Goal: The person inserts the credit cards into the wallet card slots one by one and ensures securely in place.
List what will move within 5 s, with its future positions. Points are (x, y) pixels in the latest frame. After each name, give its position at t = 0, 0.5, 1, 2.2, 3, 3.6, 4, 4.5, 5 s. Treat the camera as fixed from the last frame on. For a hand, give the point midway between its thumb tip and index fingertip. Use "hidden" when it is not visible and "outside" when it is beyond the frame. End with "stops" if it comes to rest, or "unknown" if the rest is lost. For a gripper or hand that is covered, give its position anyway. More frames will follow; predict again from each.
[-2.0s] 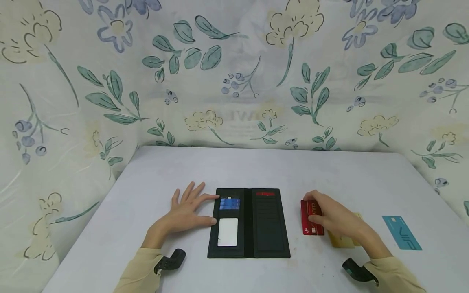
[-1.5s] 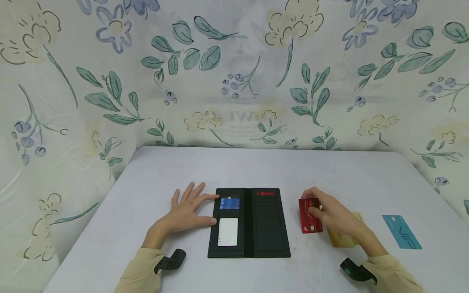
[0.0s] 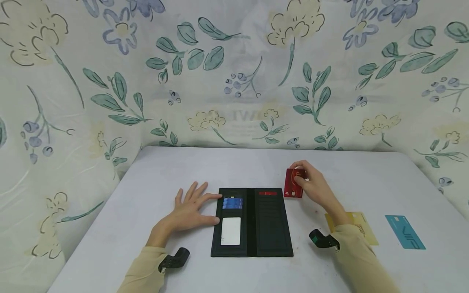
red VIP card: (295, 183) (277, 182) (271, 183) (270, 185) (270, 186) (269, 188) (269, 190) (268, 193) (263, 192)
right hand: (281, 172) (265, 171) (259, 173) (256, 178) (256, 180) (255, 182) (255, 183) (254, 188) (252, 192)

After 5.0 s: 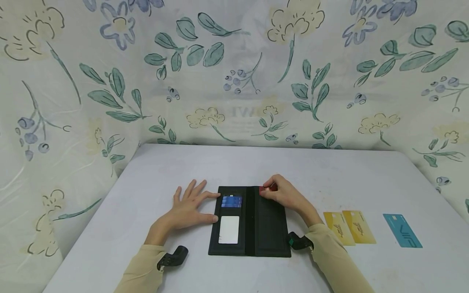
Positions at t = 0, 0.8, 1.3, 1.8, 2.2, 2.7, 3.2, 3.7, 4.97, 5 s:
gold VIP card: (339, 228) (339, 228) (339, 228) (339, 228) (339, 228) (339, 228) (337, 225) (337, 219) (328, 203) (326, 202)
right hand: (251, 190) (250, 195) (258, 187) (274, 194) (305, 200) (319, 215) (316, 221) (315, 214) (312, 186) (311, 185)

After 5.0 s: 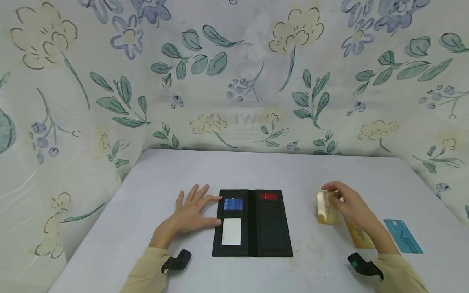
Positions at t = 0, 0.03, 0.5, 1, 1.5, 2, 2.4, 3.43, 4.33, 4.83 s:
gold VIP card: (328, 208) (326, 207) (311, 192) (293, 182) (277, 181) (270, 189) (269, 188) (268, 195) (267, 197) (265, 199)
right hand: (313, 191) (312, 190) (299, 178) (283, 169) (267, 169) (258, 176) (256, 180) (255, 190) (256, 194) (256, 197)

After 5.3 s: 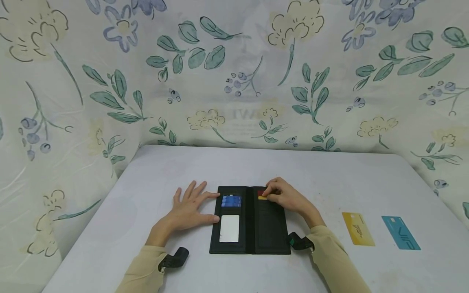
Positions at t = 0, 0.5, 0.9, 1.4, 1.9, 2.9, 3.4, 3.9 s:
right hand: (254, 196) (253, 194) (255, 194) (268, 192) (289, 197) (338, 217) (336, 226) (340, 220)

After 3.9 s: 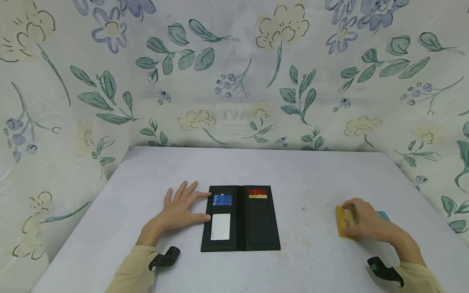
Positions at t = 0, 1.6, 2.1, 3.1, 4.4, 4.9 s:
gold VIP card: (347, 222) (333, 205) (331, 203) (317, 196) (286, 181) (265, 183)
right hand: (327, 217) (317, 193) (314, 191) (302, 185) (272, 171) (252, 174)

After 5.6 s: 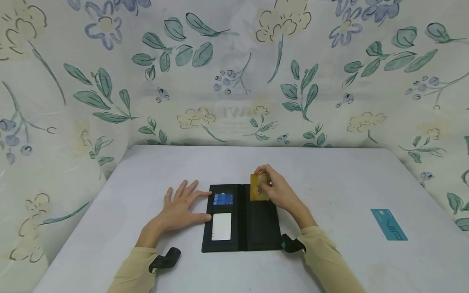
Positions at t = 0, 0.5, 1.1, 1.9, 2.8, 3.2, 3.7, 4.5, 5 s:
gold VIP card: (259, 187) (259, 186) (261, 187) (261, 189) (259, 194) (257, 196) stops
right hand: (245, 178) (245, 177) (246, 179) (247, 181) (247, 189) (247, 191) (246, 194) (243, 193) (257, 181)

